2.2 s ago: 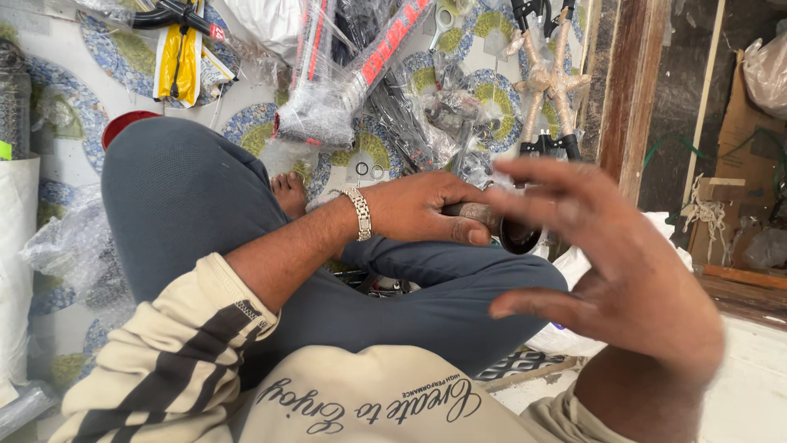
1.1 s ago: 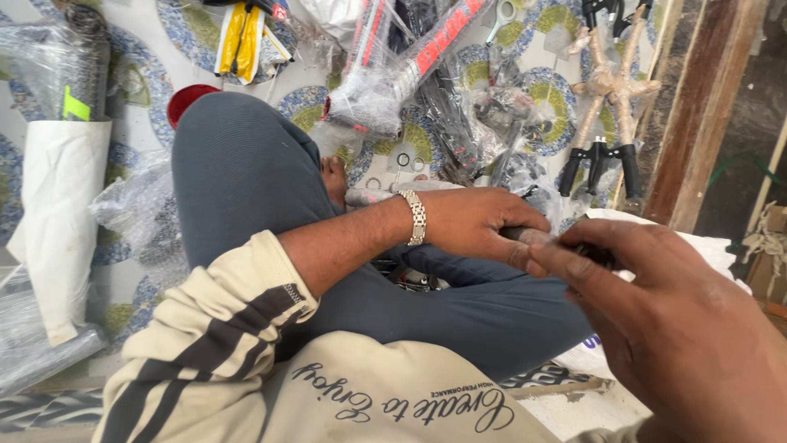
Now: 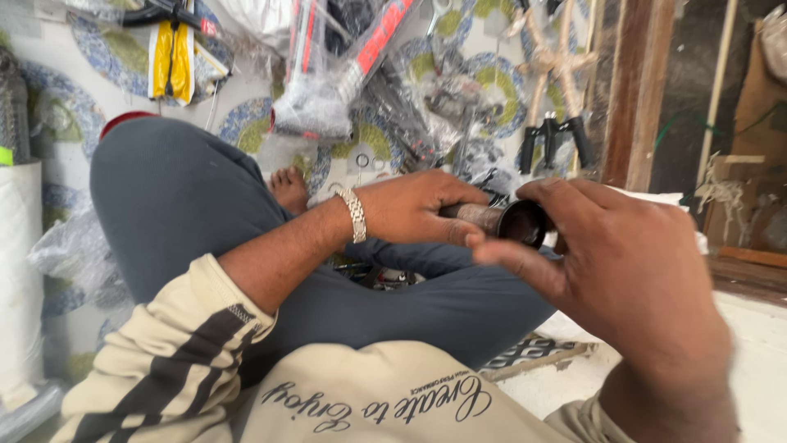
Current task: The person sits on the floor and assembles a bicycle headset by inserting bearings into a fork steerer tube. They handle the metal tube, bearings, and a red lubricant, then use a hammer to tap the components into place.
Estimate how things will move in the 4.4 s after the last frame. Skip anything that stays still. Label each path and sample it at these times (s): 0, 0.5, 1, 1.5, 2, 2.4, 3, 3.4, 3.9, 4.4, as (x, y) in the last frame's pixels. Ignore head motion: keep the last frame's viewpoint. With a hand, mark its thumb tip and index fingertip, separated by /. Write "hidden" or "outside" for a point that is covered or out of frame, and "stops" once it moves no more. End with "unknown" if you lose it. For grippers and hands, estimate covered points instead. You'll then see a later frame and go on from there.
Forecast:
bubble-wrapped bicycle fork with steel steerer tube: (471, 218) (465, 210) (358, 153) (383, 111) (377, 73) (380, 83) (419, 121) (422, 135) (423, 154) (413, 147)
black threaded headset cup: (523, 225) (443, 173) (411, 152) hidden hidden hidden hidden hidden hidden hidden
silver caged ball bearing ring: (379, 166) (379, 166) (379, 166) (379, 166) (382, 165) (385, 164) (451, 82) (421, 123) (438, 172) (389, 186)
left hand: (477, 247)/(470, 227) (468, 237)/(478, 214) (411, 175)/(372, 167) (415, 163)/(367, 145) (372, 55)/(371, 115) (362, 83)/(379, 121) (416, 128)/(440, 125) (384, 127)/(449, 63) (443, 180)/(468, 121) (432, 182)/(445, 104)
right hand: (491, 260)/(524, 185) (546, 274)/(516, 239) (400, 165)/(406, 144) (382, 186)/(394, 174) (380, 175)/(386, 175) (386, 164)/(392, 163) (468, 107)/(485, 105) (458, 134)/(475, 133) (451, 172)/(469, 151) (371, 184)/(389, 155)

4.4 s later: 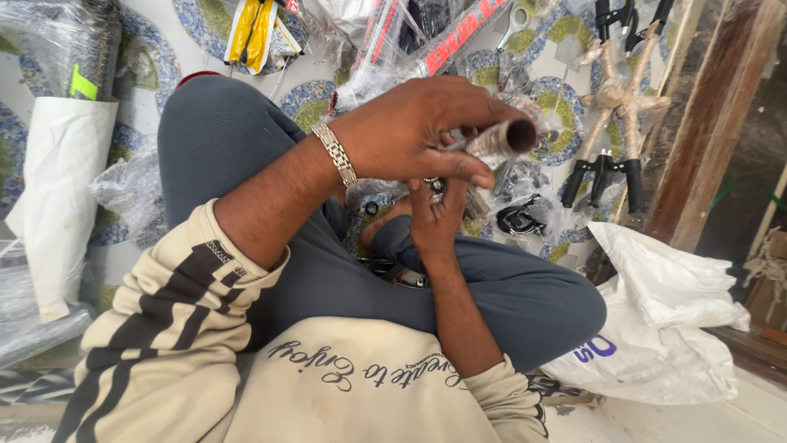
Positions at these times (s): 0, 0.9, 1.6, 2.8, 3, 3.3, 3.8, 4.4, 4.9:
bubble-wrapped bicycle fork with steel steerer tube: (473, 150) (545, 201) (514, 190) (501, 163) (491, 155) (494, 150) (494, 146) (489, 113) (481, 101)
plastic-wrapped bicycle frame with red lettering: (424, 37) (424, 37) (424, 37) outside outside outside outside outside outside
silver caged ball bearing ring: (437, 186) hidden (509, 172) (491, 146) (479, 139) (483, 134) (480, 129) (452, 93) (439, 85)
left hand: (486, 189)/(515, 114) (572, 248)/(577, 192) (367, 112)/(348, 124) outside outside outside outside (331, 23)/(308, 14) (348, 41)/(323, 36)
right hand: (416, 181)/(439, 156) (511, 216)/(497, 175) (507, 181)/(517, 175) (474, 157)/(482, 156) (463, 150)/(472, 152) (467, 147)/(477, 145) (465, 142)/(477, 140) (438, 112)/(454, 111) (426, 105)/(445, 98)

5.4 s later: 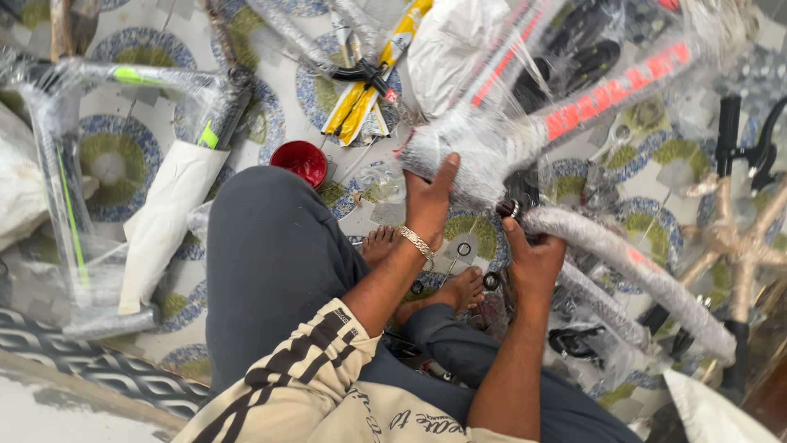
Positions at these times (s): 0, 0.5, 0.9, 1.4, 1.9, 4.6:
bubble-wrapped bicycle fork with steel steerer tube: (559, 224) (623, 254) (640, 269) (641, 269) (646, 267) (576, 243)
plastic-wrapped bicycle frame with red lettering: (566, 86) (599, 75) (614, 97) (607, 96) (603, 98) hidden
silver caged ball bearing ring: (513, 209) (586, 247) hidden hidden hidden hidden
left hand: (455, 158)/(431, 138) (541, 205)/(502, 173) (575, 231)/(525, 184) (571, 229)/(526, 183) (568, 224)/(524, 183) unknown
right hand: (507, 220)/(523, 217) (585, 253)/(592, 237) (611, 276)/(609, 253) (610, 276)/(614, 252) (608, 273)/(616, 250) (575, 230)/(559, 186)

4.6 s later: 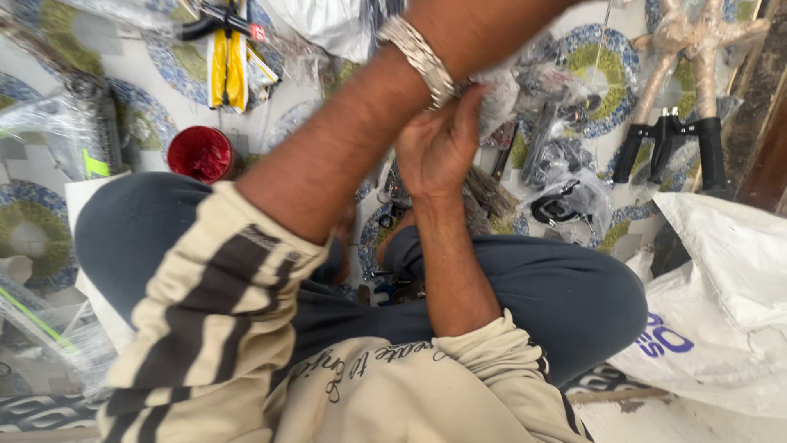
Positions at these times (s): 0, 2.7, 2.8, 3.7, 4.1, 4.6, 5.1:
bubble-wrapped bicycle fork with steel steerer tube: (492, 105) hidden hidden hidden (460, 123) (455, 113) (442, 129)
plastic-wrapped bicycle frame with red lettering: hidden hidden hidden hidden (521, 68) (520, 2) outside
right hand: (485, 91)/(452, 49) (426, 179)/(452, 151) (423, 180)/(451, 147) (469, 146)/(490, 134) (465, 124)/(494, 67) (447, 122)/(473, 100) (432, 142)/(454, 118)

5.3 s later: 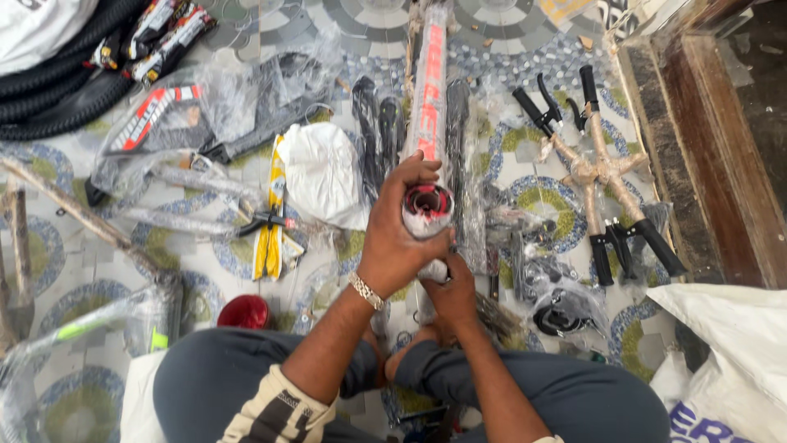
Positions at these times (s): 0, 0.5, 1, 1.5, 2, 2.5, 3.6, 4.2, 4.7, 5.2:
bubble-wrapped bicycle fork with steel steerer tube: (433, 269) (439, 270) (447, 275) (441, 270) (438, 271) (464, 218) (434, 289) (430, 289) (430, 286) (435, 283)
plastic-wrapped bicycle frame with red lettering: (428, 105) (438, 93) (434, 103) (435, 169) (452, 202) (468, 233) (429, 134) (423, 118) stops
silver caged ball bearing ring: hidden hidden hidden hidden hidden hidden (569, 223) (464, 188) (459, 194) (463, 196)
left hand: (450, 232)/(431, 178) (461, 217)/(443, 165) (458, 240)/(441, 191) (467, 233)/(441, 178) unknown
right hand: (424, 279)/(435, 255) (424, 269)/(429, 259) (431, 262)/(441, 252) (427, 261)/(434, 247) (423, 275)/(460, 261) (406, 333)/(402, 325) (566, 237)/(571, 224) (478, 204)/(480, 191) (477, 207)/(479, 194) (493, 209)/(488, 195)

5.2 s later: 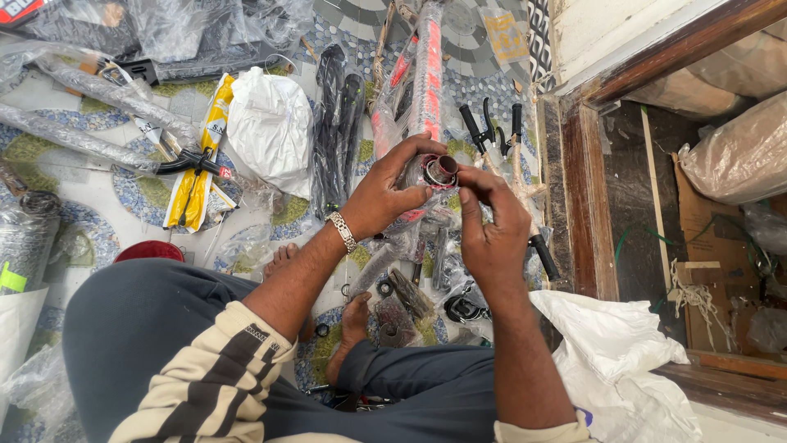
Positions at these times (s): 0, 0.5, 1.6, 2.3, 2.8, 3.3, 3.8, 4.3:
bubble-wrapped bicycle fork with steel steerer tube: (391, 249) (395, 250) hidden (438, 180) (341, 236) stops
plastic-wrapped bicycle frame with red lettering: (418, 92) (423, 90) (419, 198) (421, 127) (406, 111) stops
black threaded headset cup: (384, 288) (384, 288) (383, 291) (401, 251) (439, 163) stops
silver caged ball bearing ring: (439, 172) (434, 170) hidden (433, 180) (442, 172) (458, 172) stops
left hand: (427, 196)/(439, 151) (428, 197)/(435, 141) (449, 215)/(436, 193) (453, 205)/(437, 155) (455, 200)/(442, 152) (470, 203)/(451, 143) (470, 203)/(453, 146) (470, 205)/(453, 149)
right hand: (462, 188)/(461, 175) (461, 202)/(447, 169) (387, 299)/(389, 287) (421, 236)/(429, 236) (462, 191)/(446, 144) (469, 188)/(443, 146) (468, 188)/(444, 147) (467, 188)/(454, 143)

